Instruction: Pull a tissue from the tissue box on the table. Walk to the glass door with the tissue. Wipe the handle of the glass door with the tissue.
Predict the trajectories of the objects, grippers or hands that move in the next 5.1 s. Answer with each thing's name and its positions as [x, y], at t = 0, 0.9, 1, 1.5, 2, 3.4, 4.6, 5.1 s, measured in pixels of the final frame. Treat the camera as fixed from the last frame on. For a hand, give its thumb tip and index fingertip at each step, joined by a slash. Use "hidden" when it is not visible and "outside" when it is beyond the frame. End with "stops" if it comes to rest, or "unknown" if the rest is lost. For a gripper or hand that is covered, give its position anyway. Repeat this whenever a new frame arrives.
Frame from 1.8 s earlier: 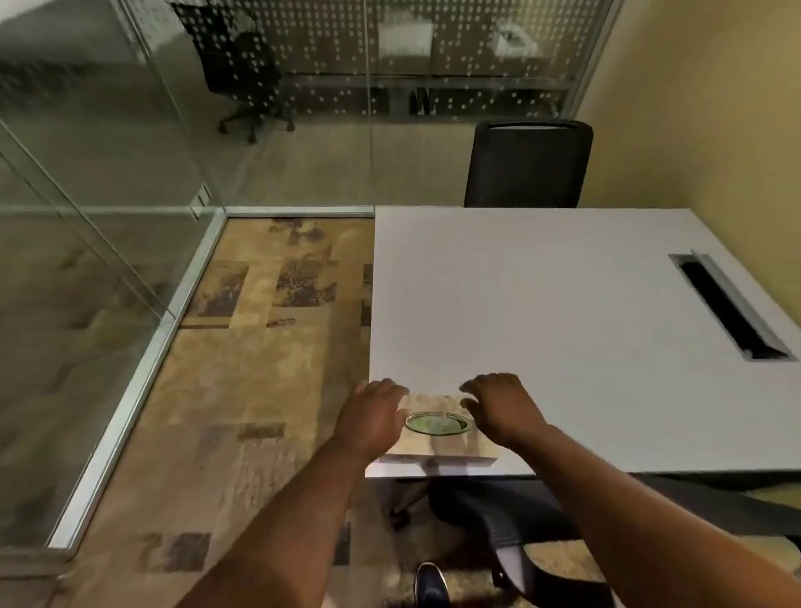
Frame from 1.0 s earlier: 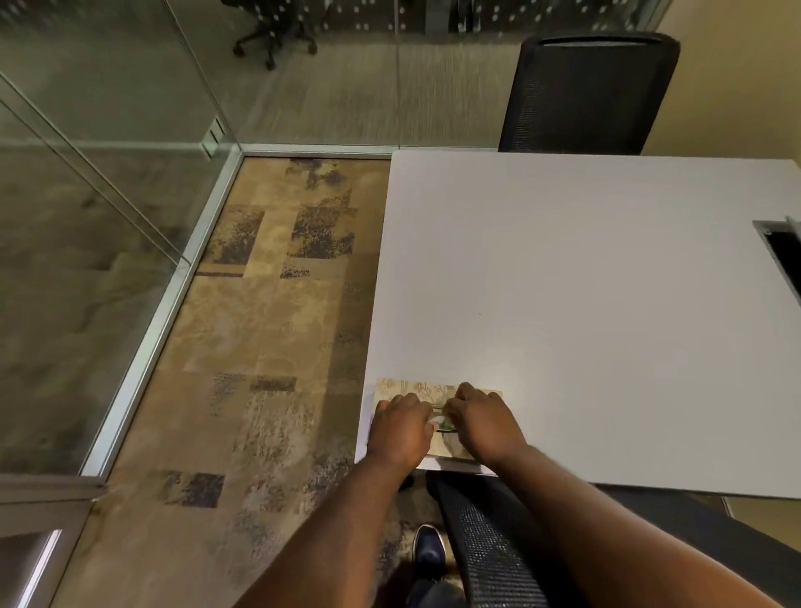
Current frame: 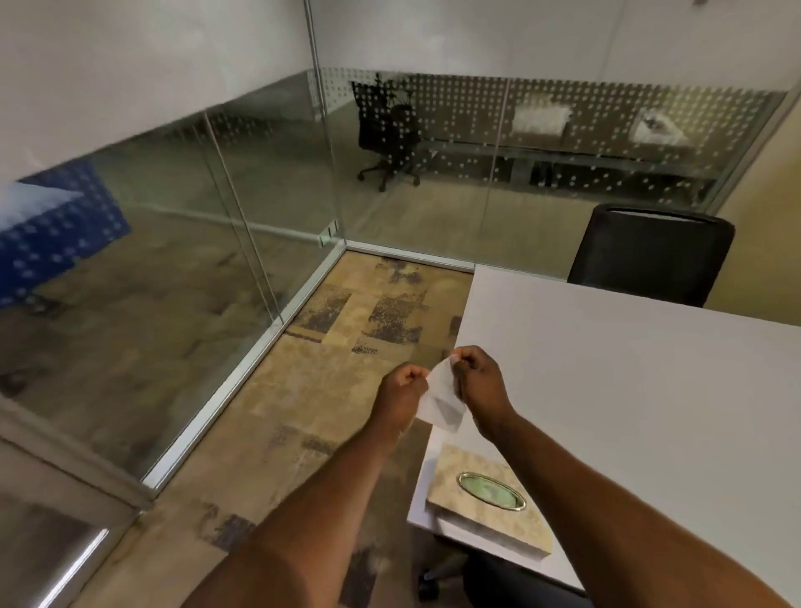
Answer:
white tissue: [441, 396] [99, 358] [47, 375] outside outside outside outside outside
left hand: [426, 385]/[431, 384] [30, 390]/[41, 378] outside outside outside outside outside outside
right hand: [457, 361]/[449, 364] [96, 300]/[84, 297] [43, 309]/[24, 308] outside outside outside outside outside

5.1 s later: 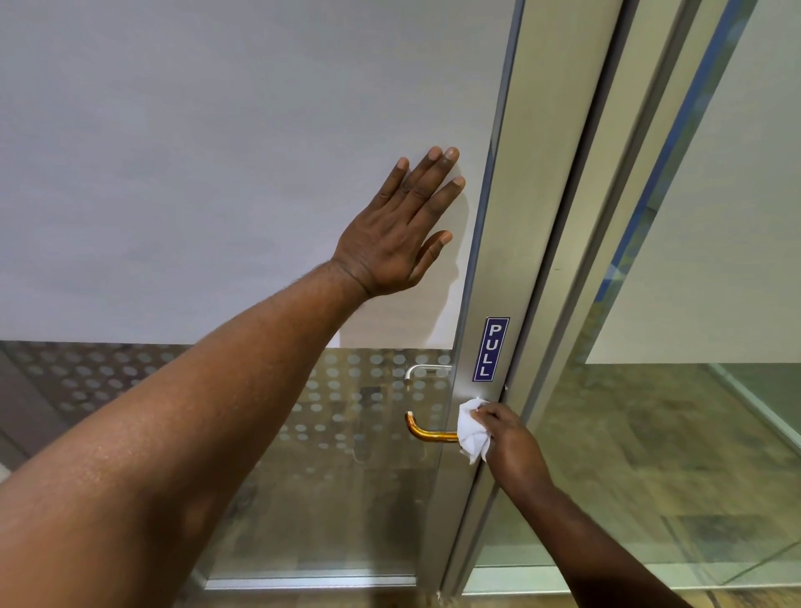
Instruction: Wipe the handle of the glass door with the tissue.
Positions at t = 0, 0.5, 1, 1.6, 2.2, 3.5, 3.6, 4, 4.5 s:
white tissue: [473, 429] [471, 435] [454, 440] [403, 430] [374, 411] [406, 432] [399, 429] [427, 438] [467, 422]
right hand: [483, 434]/[472, 417] [490, 438]/[475, 421] [472, 456]/[464, 435] [422, 447]/[424, 428] [390, 418]/[397, 416] [412, 439]/[406, 426] [407, 431]/[403, 419] [438, 449]/[432, 430] [483, 427]/[479, 414]

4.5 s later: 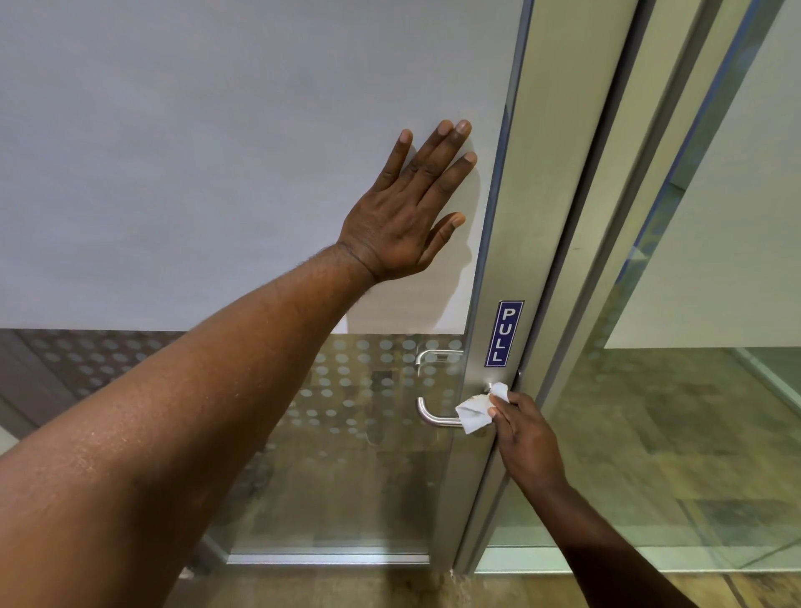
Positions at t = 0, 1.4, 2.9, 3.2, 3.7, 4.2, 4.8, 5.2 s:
white tissue: [479, 409] [480, 407] [509, 409] [492, 402] [477, 405] [500, 412] [488, 392] [482, 405]
right hand: [496, 414]/[491, 400] [499, 409]/[484, 406] [505, 412]/[518, 402] [494, 414]/[488, 396] [500, 419]/[488, 404] [506, 423]/[502, 398] [496, 395]/[501, 387] [489, 412]/[487, 406]

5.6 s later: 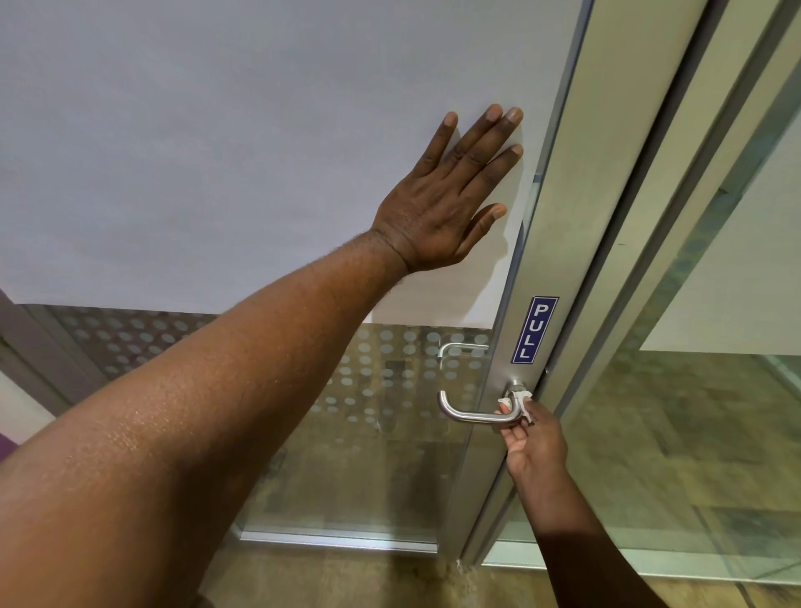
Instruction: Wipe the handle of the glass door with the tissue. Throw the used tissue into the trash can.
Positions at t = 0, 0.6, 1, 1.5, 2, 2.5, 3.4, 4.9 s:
white tissue: [517, 402] [505, 414] [458, 414] [437, 398] [500, 415] [518, 399] [487, 437] [379, 449]
left hand: [497, 195]/[507, 133] [497, 194]/[508, 131] [496, 195]/[508, 132] [496, 194]/[508, 132] [497, 195]/[509, 131] [496, 193]/[508, 132] [496, 194]/[509, 132] [366, 467]/[367, 456]
right hand: [519, 402]/[519, 399] [512, 431]/[506, 406] [466, 425]/[462, 408] [435, 412]/[437, 397] [503, 436]/[498, 410] [527, 409]/[524, 396] [483, 447]/[481, 435] [372, 485]/[372, 437]

